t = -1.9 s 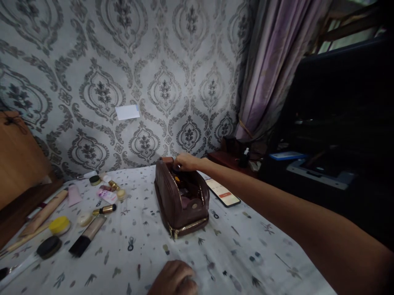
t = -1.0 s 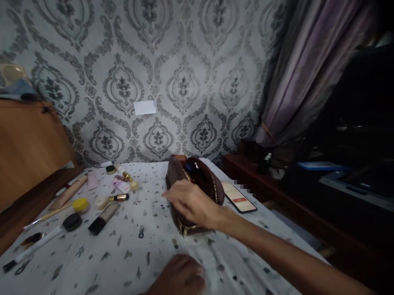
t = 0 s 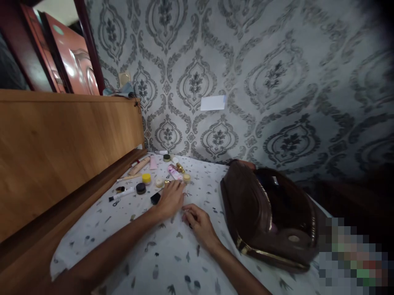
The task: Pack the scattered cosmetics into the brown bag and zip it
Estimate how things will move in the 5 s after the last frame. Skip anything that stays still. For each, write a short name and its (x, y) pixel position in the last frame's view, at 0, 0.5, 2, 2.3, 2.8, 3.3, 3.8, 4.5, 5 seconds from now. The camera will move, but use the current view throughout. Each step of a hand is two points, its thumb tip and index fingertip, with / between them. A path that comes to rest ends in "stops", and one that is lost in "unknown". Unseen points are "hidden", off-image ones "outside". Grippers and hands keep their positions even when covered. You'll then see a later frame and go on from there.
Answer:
beige-handled makeup brush: (128, 178) (128, 178) (128, 178) (128, 178) (130, 174) (148, 170) (180, 196) (181, 200) (183, 197)
left hand: (181, 195)/(185, 189) (175, 193)/(178, 186) (123, 180)/(123, 180) (124, 181)/(126, 179) (125, 172)/(127, 172) (142, 166)/(139, 165) (171, 186)/(170, 183) (176, 192)/(171, 195) (177, 188)/(172, 188)
right hand: (185, 213)/(182, 212) (184, 212)/(181, 212) (183, 212)/(180, 212) (184, 213)/(181, 213) (184, 213)/(180, 213) (184, 210)/(181, 210) (190, 203)/(186, 212) (194, 204)/(186, 199) (194, 203)/(189, 199)

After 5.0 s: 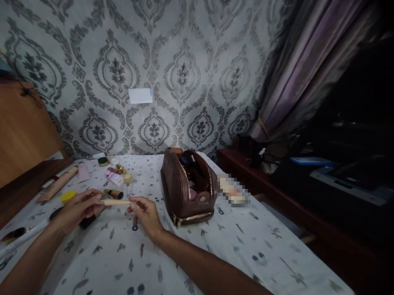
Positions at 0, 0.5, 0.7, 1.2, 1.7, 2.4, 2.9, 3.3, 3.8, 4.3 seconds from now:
beige-handled makeup brush: (115, 202) (121, 198) (122, 198) (121, 198) (124, 202) (129, 206) (132, 183) (171, 161) (201, 162) (206, 167)
right hand: (129, 204)/(126, 201) (131, 203)/(135, 194) (131, 201)/(134, 199) (131, 201)/(133, 198) (130, 207)/(127, 204) (125, 208)/(125, 207) (131, 205)/(133, 209) (127, 206)/(132, 213) stops

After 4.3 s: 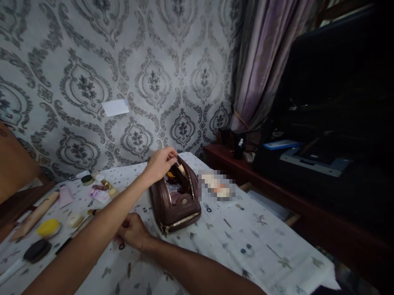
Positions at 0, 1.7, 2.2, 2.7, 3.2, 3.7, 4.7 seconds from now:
left hand: (175, 159)/(178, 158) (174, 164)/(179, 166) (172, 164)/(178, 165) (170, 159)/(177, 160) (129, 216)/(137, 213) (109, 217)/(117, 216) (94, 220)/(102, 215)

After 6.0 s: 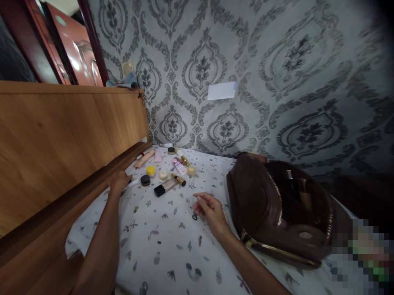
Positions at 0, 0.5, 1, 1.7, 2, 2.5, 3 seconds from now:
gold makeup brush with dark bristles: hidden (141, 166) (182, 183) (188, 188) (190, 190) (194, 183) (235, 188)
right hand: (195, 195)/(193, 197) (195, 195)/(193, 197) (198, 193)/(192, 195) (198, 195)/(199, 198) (199, 196)/(200, 198) (215, 189)/(206, 194) (216, 189)/(205, 195)

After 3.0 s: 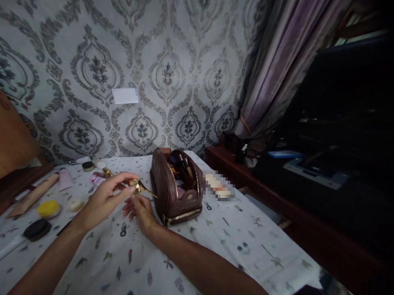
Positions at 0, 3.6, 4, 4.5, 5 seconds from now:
gold makeup brush with dark bristles: (140, 186) (188, 172) stops
black foundation bottle cap: (62, 231) (62, 231) (63, 228) (65, 223) (66, 219)
left hand: (137, 188)/(139, 178) (125, 208)/(127, 207) (82, 221)/(78, 209) (76, 222)/(76, 211) (82, 219)/(84, 208)

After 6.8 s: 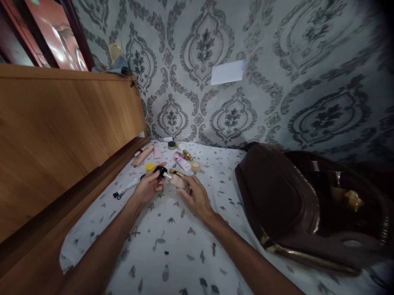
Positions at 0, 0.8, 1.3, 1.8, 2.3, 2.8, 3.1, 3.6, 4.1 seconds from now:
glass foundation bottle: (179, 182) (179, 183) (182, 188) (182, 186) (183, 190) (196, 203) (225, 202) (323, 199) hidden
black foundation bottle cap: (161, 172) (165, 176) (168, 180) (170, 180) (176, 185) (190, 193) (226, 191) outside hidden
left hand: (162, 172)/(165, 162) (172, 178)/(172, 175) (176, 181)/(173, 181) (179, 184)/(175, 176) (183, 188)/(175, 177) (191, 200)/(183, 185) unknown
right hand: (179, 187)/(179, 179) (179, 188)/(179, 180) (178, 189)/(179, 186) (177, 191)/(179, 184) (175, 196)/(179, 181) (193, 214)/(194, 199) (230, 229)/(227, 209) outside/(366, 243) outside/(376, 262)

